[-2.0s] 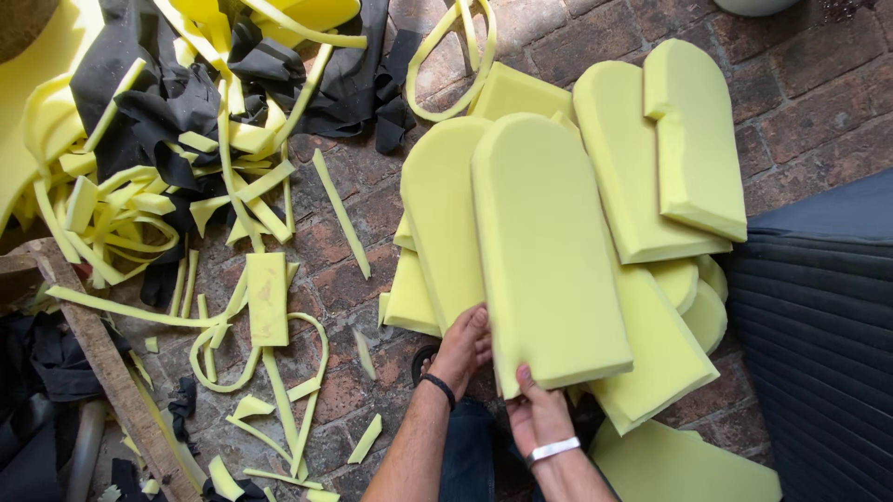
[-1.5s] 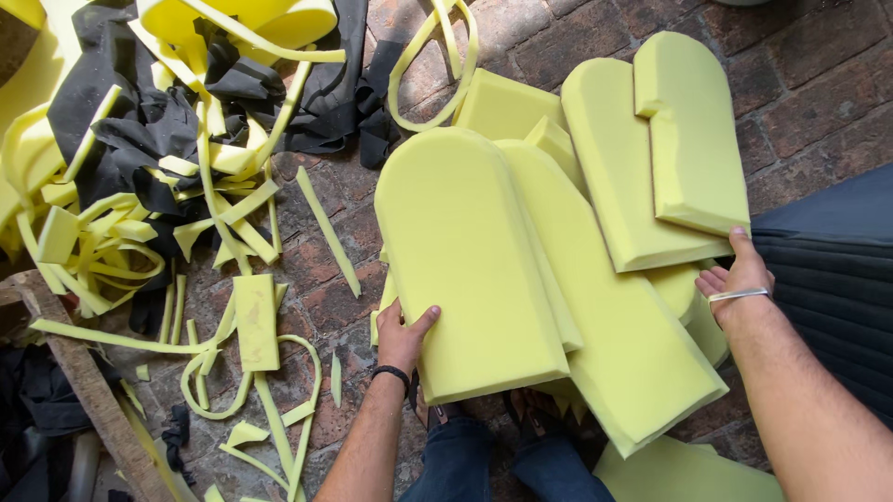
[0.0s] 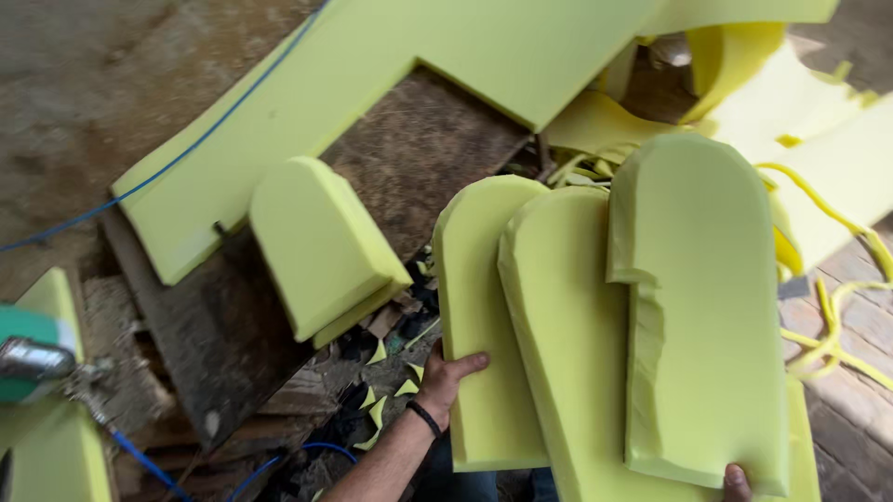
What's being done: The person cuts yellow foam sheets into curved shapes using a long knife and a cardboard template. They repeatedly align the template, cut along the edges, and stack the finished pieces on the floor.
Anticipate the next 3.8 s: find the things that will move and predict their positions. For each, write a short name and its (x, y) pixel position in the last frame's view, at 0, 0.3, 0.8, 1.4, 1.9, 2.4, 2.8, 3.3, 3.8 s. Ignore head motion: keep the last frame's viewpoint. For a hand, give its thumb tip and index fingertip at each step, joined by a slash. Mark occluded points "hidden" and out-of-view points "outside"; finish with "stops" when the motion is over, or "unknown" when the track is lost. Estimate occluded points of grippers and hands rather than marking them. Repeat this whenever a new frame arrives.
short arched yellow foam pieces: (481, 321) (314, 261) hidden hidden hidden hidden hidden hidden hidden
notched and arched yellow foam pair: (670, 321) (444, 219) (313, 201) (316, 223) (281, 210) (247, 234) (276, 269) stops
left hand: (485, 357)/(479, 338) (331, 295)/(341, 286) (257, 253)/(271, 243) (285, 245)/(271, 237) (259, 238)/(275, 236) (295, 255)/(242, 226) (514, 384)/(520, 356) outside/(614, 500) (585, 490)/(578, 483)
right hand: (730, 439)/(712, 404) (531, 301)/(531, 281) (398, 241)/(409, 251) (384, 202)/(399, 220) (365, 233)/(378, 194) (378, 295)/(401, 271) outside/(636, 501) outside outside

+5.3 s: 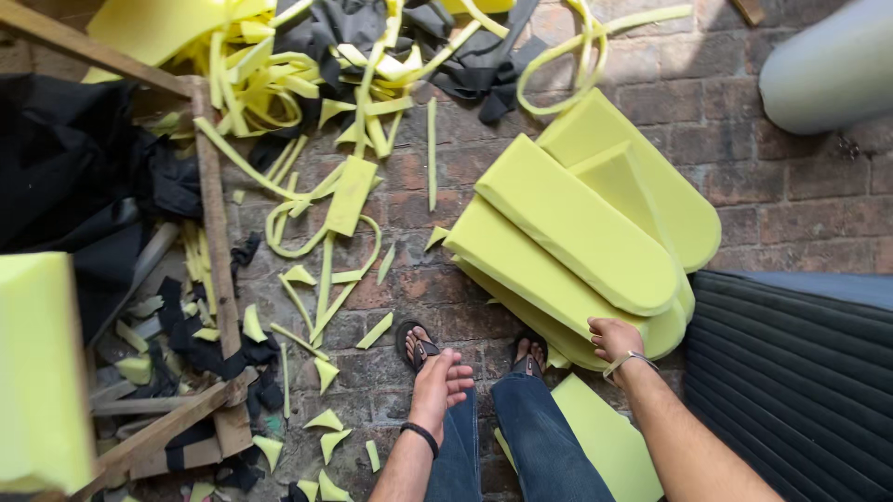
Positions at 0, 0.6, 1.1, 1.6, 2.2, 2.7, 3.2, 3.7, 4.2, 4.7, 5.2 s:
long arched yellow foam pieces: (576, 226) (583, 237) (564, 276) (563, 276) (595, 271) (621, 324) (337, 328) outside outside outside hidden
left hand: (445, 352)/(459, 357) (496, 291)/(493, 291) (466, 284)/(462, 285) (472, 328)/(470, 327) (505, 307)/(502, 301) (520, 327)/(496, 270) outside/(235, 398) outside outside (74, 222)/outside (515, 333)/(512, 296)
right hand: (588, 315)/(587, 319) (595, 258)/(583, 275) (573, 302)/(564, 307) (583, 298)/(549, 313) (612, 295)/(611, 309) (699, 339)/(689, 307) (440, 348)/(458, 235) (51, 241)/(153, 135) (50, 208)/(121, 181) (268, 228)/(285, 215) (624, 352)/(629, 343)

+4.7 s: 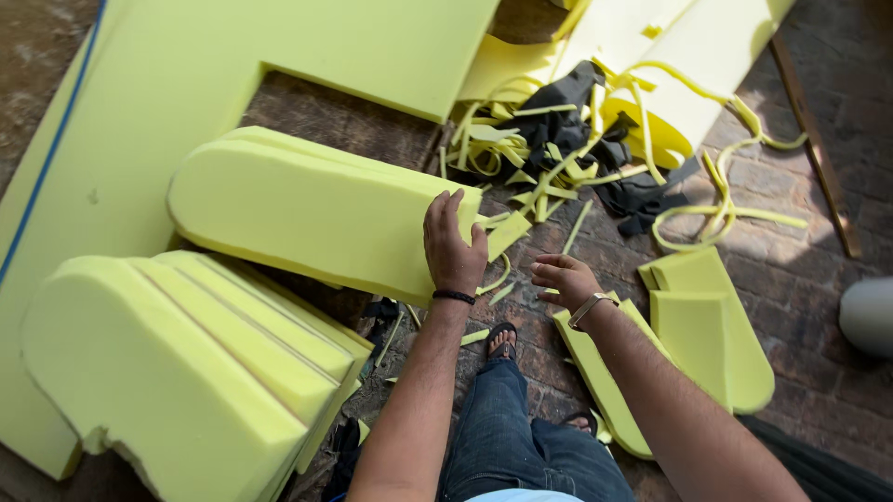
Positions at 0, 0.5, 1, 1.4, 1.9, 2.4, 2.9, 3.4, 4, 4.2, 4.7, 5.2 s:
long arched yellow foam pieces: (324, 212) hidden hidden hidden hidden hidden hidden (293, 205) (293, 205) (293, 205) hidden hidden
long arched yellow foam pieces: (607, 383) (607, 383) (607, 383) (624, 400) (653, 419) (646, 413) (661, 418) (779, 375) (595, 219) (424, 188) (284, 201) (302, 196)
left hand: (476, 227)/(456, 194) (618, 396)/(624, 372) (603, 372)/(603, 343) (592, 348)/(581, 321) (613, 351)/(591, 323) (608, 346)/(590, 330) (595, 340)/(578, 334) (581, 356)/(568, 329) (470, 346)/(446, 271) (414, 288)/(385, 267) (346, 234)/(320, 269) (519, 204)/(498, 169)
right hand: (536, 265)/(534, 260) (685, 450)/(689, 447) (648, 467)/(665, 475) (651, 465)/(654, 477) (693, 486)/(692, 494) (681, 475)/(683, 484) (740, 484)/(733, 485) (757, 421)/(736, 384) (669, 186)/(637, 152) (485, 132)/(463, 114) (356, 181)/(346, 119) (578, 237)/(585, 218)

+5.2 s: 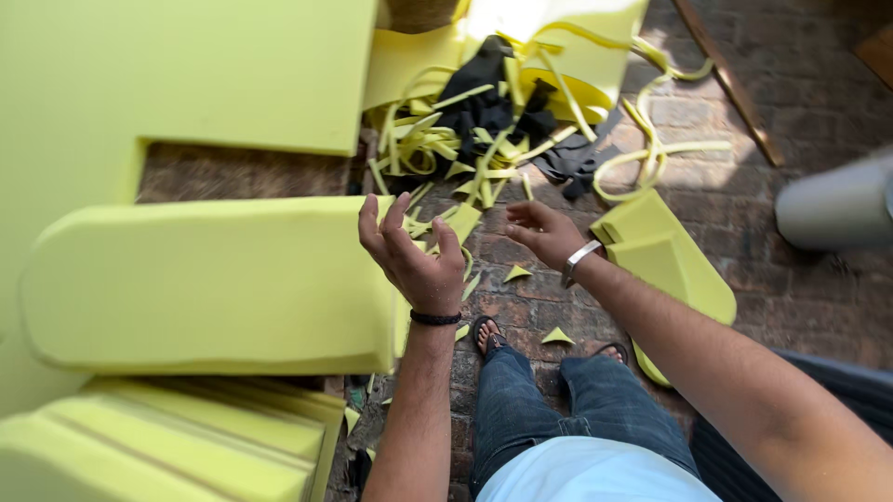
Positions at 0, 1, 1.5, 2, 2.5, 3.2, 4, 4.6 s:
long arched yellow foam pieces: (667, 272) (667, 272) (677, 317) (673, 295) (682, 291) (681, 304) outside (501, 85)
left hand: (434, 223)/(402, 200) (665, 283)/(655, 259) (655, 287)/(638, 278) (637, 235)/(621, 224) (631, 234)/(602, 229) (659, 296)/(629, 263) (822, 126)/(751, 105) (565, 272)/(478, 242)
right hand: (507, 229)/(510, 206) (685, 329)/(680, 331) (656, 342)/(633, 358) (670, 304)/(651, 311) (678, 295)/(664, 324) (707, 331)/(688, 314) outside/(888, 143) (537, 22)/(492, 46)

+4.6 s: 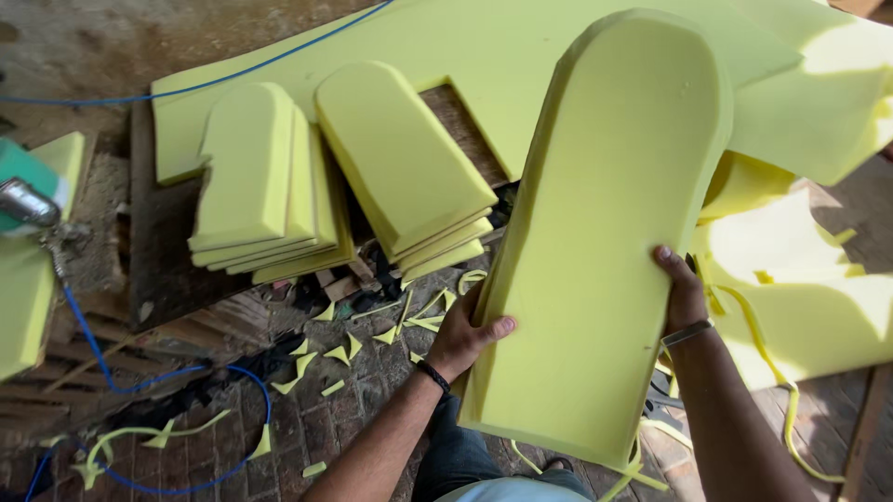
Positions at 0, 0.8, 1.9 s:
long arched yellow foam pieces: (597, 240) (403, 151) (365, 125)
left hand: (513, 323)/(507, 284) (382, 205)/(384, 204) (377, 167)/(338, 140)
right hand: (660, 251)/(636, 242) (442, 145)/(458, 121) (489, 126)/(484, 121)

